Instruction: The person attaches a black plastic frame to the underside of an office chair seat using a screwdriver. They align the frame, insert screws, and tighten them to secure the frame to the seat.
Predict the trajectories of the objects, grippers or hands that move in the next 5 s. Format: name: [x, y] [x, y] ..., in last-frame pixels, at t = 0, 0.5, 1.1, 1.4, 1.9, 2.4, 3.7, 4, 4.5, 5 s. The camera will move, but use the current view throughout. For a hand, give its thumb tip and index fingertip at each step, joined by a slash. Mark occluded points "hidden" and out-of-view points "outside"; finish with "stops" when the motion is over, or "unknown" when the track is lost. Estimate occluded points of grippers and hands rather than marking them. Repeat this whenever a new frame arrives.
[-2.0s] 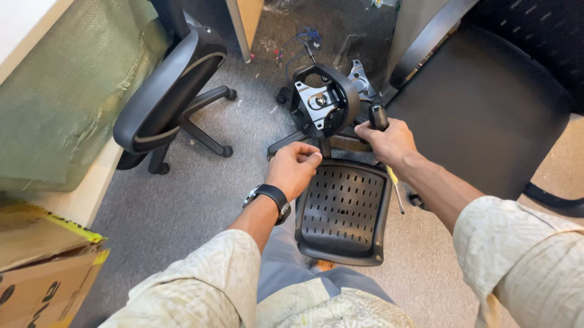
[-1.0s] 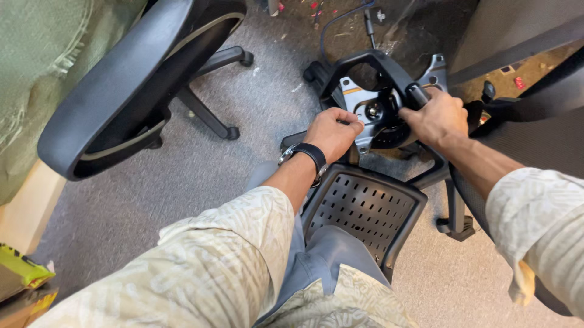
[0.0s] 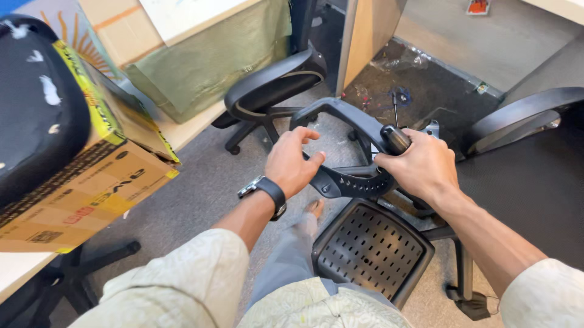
black plastic loop armrest frame: [347, 146] [278, 269] outside outside outside outside outside outside outside outside
black-handled screwdriver with yellow-taped shaft: [403, 150] [345, 245] outside outside outside outside outside outside outside outside
left hand: [324, 154]/[315, 136] [234, 262]/[190, 214] outside outside outside outside outside outside outside outside
right hand: [376, 158]/[389, 142] [309, 281]/[320, 247] outside/[168, 320] outside outside outside outside outside outside outside

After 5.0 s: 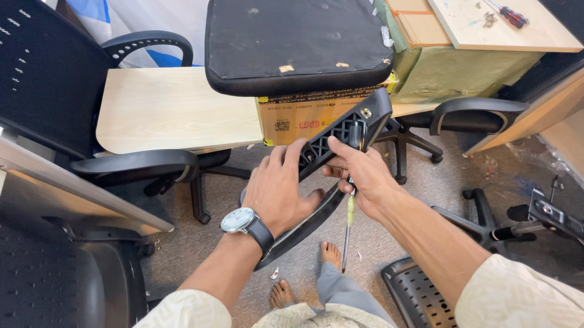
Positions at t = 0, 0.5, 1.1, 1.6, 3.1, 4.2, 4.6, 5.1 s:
black plastic loop armrest frame: [315, 164] [327, 156] [366, 106] [354, 88] [344, 77] stops
black-handled screwdriver with yellow-taped shaft: [352, 190] [401, 194] [453, 106] [431, 82] [440, 83] [431, 88] stops
black chair seat with one attached armrest: [297, 36] [297, 36] [297, 36] [297, 36] [299, 44] [304, 38] [308, 30] [309, 32]
left hand: [315, 195]/[299, 139] [301, 169]/[319, 131] [335, 112]/[359, 82] [329, 94]/[347, 67] [335, 83]/[329, 60] stops
right hand: [333, 141]/[328, 150] [383, 147]/[377, 157] [428, 104]/[441, 78] [411, 89]/[415, 65] [398, 54]/[408, 81] [394, 77]/[413, 85] [406, 64]/[417, 81] [397, 70]/[411, 82]

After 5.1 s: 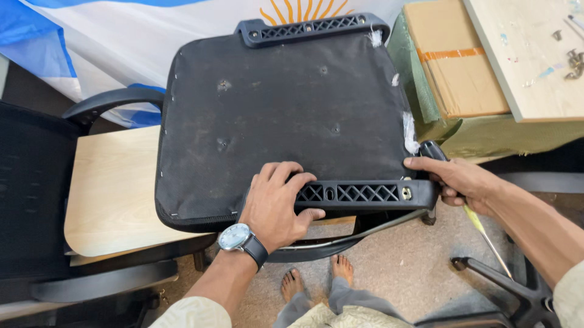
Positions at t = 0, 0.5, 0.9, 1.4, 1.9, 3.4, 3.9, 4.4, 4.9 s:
black plastic loop armrest frame: [328, 204] [328, 207] [326, 211] [331, 215] [334, 215] [334, 215] [328, 221] stops
black-handled screwdriver with yellow-taped shaft: [463, 202] [464, 195] [462, 196] [464, 206] [466, 239] [461, 215] [480, 202] [456, 192] [453, 195]
left hand: [319, 214]/[309, 178] [317, 215]/[310, 177] [317, 220]/[308, 182] [323, 227]/[316, 188] [325, 227]/[317, 188] [347, 227]/[328, 186] [376, 238]/[369, 195] stops
right hand: [411, 164]/[430, 183] [412, 145]/[419, 168] [401, 164]/[420, 177] [407, 178]/[428, 188] [427, 235]/[438, 228] [417, 234]/[427, 211] [434, 168]/[436, 175] [394, 153]/[418, 171] [395, 155]/[412, 174]

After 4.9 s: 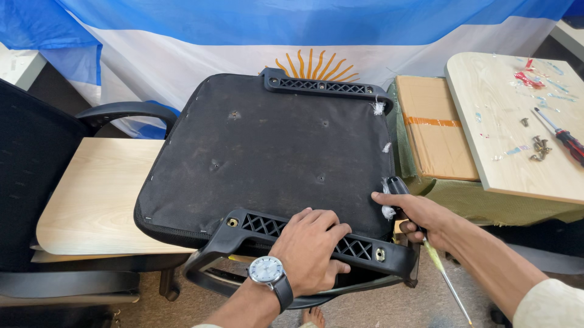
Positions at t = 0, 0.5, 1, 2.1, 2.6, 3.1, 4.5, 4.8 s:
black plastic loop armrest frame: [304, 250] [309, 258] [317, 258] [314, 257] [308, 257] [305, 255] [307, 246] [303, 251]
black-handled screwdriver with yellow-taped shaft: [425, 242] [430, 256] [432, 260] [431, 269] [462, 313] outside [420, 267] [417, 271]
left hand: [346, 271]/[345, 232] [355, 284]/[350, 246] [366, 285]/[362, 246] [361, 283]/[356, 243] [357, 281]/[355, 240] [354, 278]/[352, 237] [262, 275]/[249, 279] [238, 255]/[214, 231]
right hand: [375, 198]/[390, 218] [382, 211]/[404, 230] [383, 217]/[403, 238] [392, 213]/[397, 239] [425, 252]/[425, 276] [424, 253]/[412, 284] [384, 279]/[402, 254] [385, 284]/[398, 254]

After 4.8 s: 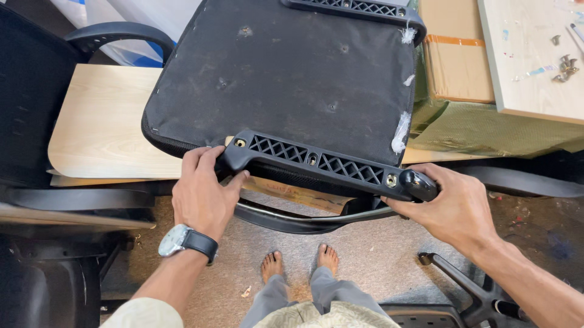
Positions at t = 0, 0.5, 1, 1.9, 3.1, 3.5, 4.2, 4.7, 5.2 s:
black plastic loop armrest frame: [310, 171] [287, 162] [286, 166] [284, 168] [288, 176] [285, 174] [288, 177] stops
black-handled screwdriver with yellow-taped shaft: [423, 190] [388, 175] [404, 209] [419, 230] [421, 202] [417, 201] [429, 206] [421, 221] [411, 209]
black chair seat with one attached armrest: [283, 78] [283, 78] [283, 78] [283, 78] [275, 84] stops
left hand: [244, 174]/[219, 151] [222, 163]/[199, 138] [233, 173]/[207, 134] [310, 176]/[298, 143] [322, 190]/[326, 145] [331, 191]/[326, 152] [332, 192]/[328, 158] [330, 196]/[327, 158] [330, 191]/[329, 154]
right hand: [391, 201]/[406, 176] [354, 198]/[385, 169] [355, 199]/[405, 153] [417, 192]/[417, 190] [385, 149]/[400, 167] [381, 149]/[395, 170] [380, 159]/[405, 182] [389, 164]/[402, 190] [366, 216]/[388, 190]

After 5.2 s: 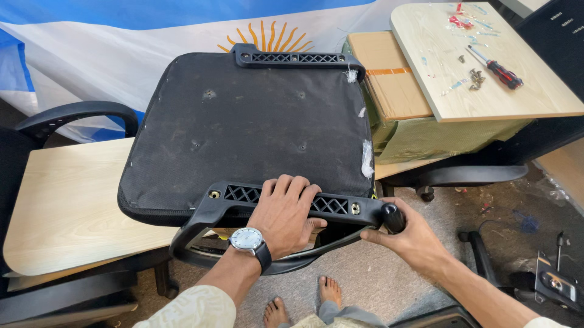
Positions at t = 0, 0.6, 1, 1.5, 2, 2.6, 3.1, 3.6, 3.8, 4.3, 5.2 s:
black plastic loop armrest frame: [283, 215] [286, 215] [285, 217] [284, 217] [286, 216] [288, 207] [289, 213] [288, 214] [289, 214] [290, 211] [294, 204]
black-handled screwdriver with yellow-taped shaft: [397, 223] [396, 211] [393, 215] [393, 209] [407, 201] [405, 202] [403, 212] [405, 212] [407, 211] [404, 213] [405, 204]
black chair seat with one attached armrest: [251, 137] [251, 137] [251, 137] [251, 137] [254, 136] [259, 130] [259, 125] [258, 128] [259, 127] [263, 126] [275, 132]
left hand: [324, 222]/[315, 188] [328, 222]/[319, 188] [329, 225]/[316, 191] [333, 227]/[316, 190] [331, 222]/[316, 189] [331, 222]/[322, 187] [334, 228]/[324, 194] [334, 229]/[323, 195] [333, 229]/[323, 196] [335, 228]/[323, 195] [350, 227]/[335, 181]
right hand: [360, 238]/[373, 209] [368, 229]/[374, 197] [361, 232]/[373, 197] [365, 226]/[377, 204] [361, 160]/[375, 182] [362, 166]/[380, 177] [363, 171]/[376, 187] [364, 176]/[379, 192] [364, 176]/[379, 193] [365, 173]/[378, 192] [364, 163]/[372, 180]

